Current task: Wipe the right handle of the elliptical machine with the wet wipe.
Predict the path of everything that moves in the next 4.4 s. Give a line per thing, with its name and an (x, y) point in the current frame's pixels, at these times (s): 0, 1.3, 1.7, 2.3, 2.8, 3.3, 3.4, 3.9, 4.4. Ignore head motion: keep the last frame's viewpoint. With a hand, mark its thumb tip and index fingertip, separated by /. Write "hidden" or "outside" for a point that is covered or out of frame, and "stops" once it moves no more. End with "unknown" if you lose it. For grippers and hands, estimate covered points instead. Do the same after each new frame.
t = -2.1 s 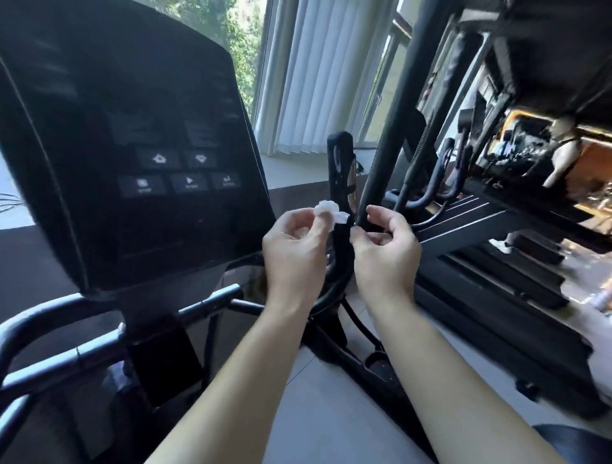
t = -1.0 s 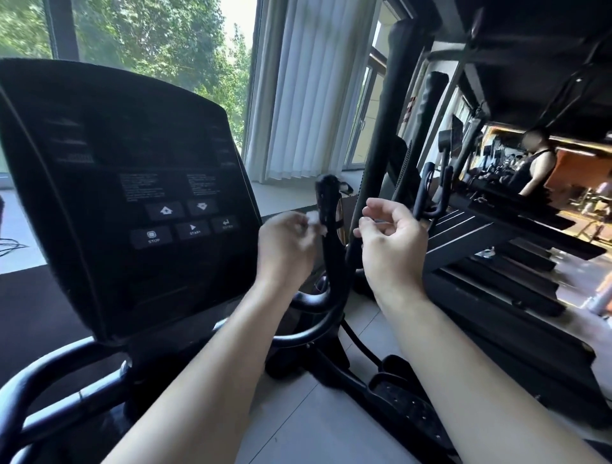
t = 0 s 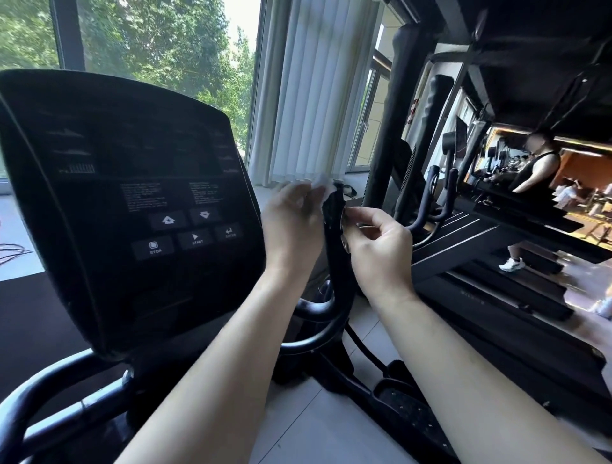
white wet wipe: (320, 187) (340, 210) (332, 259) (310, 216) (318, 220) (319, 215) (321, 220) (315, 207) (323, 217)
left hand: (324, 186)/(326, 204) (323, 210)/(320, 199) (313, 216)/(321, 200) (312, 219)/(310, 217) (318, 215)/(322, 214) (317, 211)/(317, 208) (323, 223)/(324, 218) (308, 209)/(304, 209) (320, 217)/(323, 218)
right hand: (345, 217)/(343, 213) (352, 194)/(354, 199) (339, 247)/(333, 249) (370, 226)/(360, 216) (352, 243)/(347, 236) (348, 246)/(347, 237) (351, 251)/(346, 238) stops

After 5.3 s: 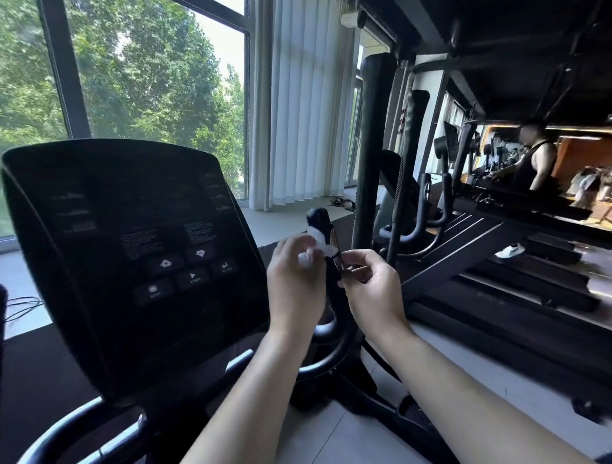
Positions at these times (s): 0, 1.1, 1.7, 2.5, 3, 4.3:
white wet wipe: (318, 244) (337, 350) (321, 337) (331, 320) (328, 316) (328, 329)
left hand: (314, 250)/(320, 242) (333, 347)/(334, 354) (319, 342)/(320, 348) (330, 321)/(332, 312) (327, 318)/(329, 313) (328, 337)/(333, 338)
right hand: (340, 269)/(338, 260) (357, 302)/(343, 288) (362, 314)/(348, 301) (350, 320)/(351, 315) stops

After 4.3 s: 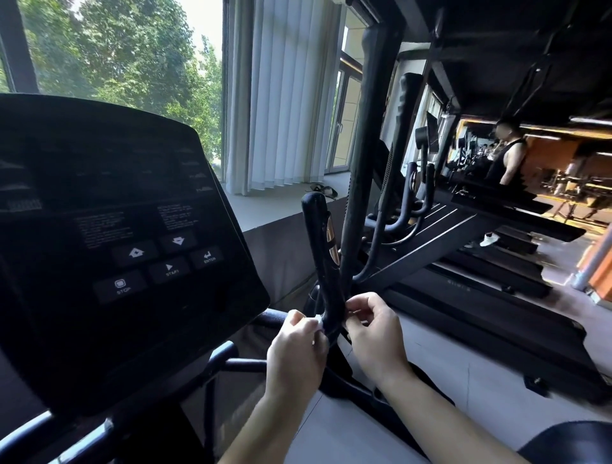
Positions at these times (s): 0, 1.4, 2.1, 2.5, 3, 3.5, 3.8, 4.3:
white wet wipe: (318, 323) (326, 347) (309, 354) (313, 350) (316, 339) (307, 307) (319, 312) (346, 354)
left hand: (318, 331)/(323, 332) (321, 349)/(326, 346) (290, 326)/(295, 314) (290, 328)/(295, 313) (308, 341)/(311, 335) (303, 309)/(304, 305) (314, 311)/(316, 309) (349, 357)/(351, 356)
right hand: (346, 314)/(345, 308) (328, 345)/(329, 344) (310, 356)/(311, 355) (316, 351)/(315, 352) (321, 343)/(317, 339) (350, 325)/(340, 315) (350, 323)/(340, 314) (360, 332)/(347, 324)

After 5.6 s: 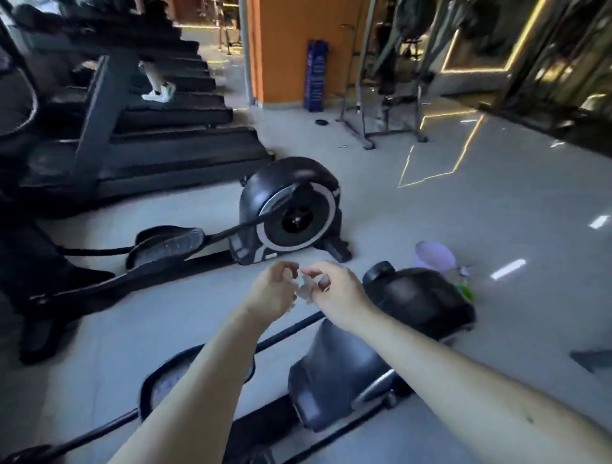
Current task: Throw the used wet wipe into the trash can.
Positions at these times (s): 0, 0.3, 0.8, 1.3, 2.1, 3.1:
white wet wipe: (305, 287) (443, 285) outside outside outside (511, 191)
left hand: (286, 278)/(296, 272) (431, 274)/(439, 270) outside outside outside (512, 191)/(512, 191)
right hand: (314, 290)/(301, 274) (446, 290)/(438, 279) outside outside outside (514, 189)/(510, 193)

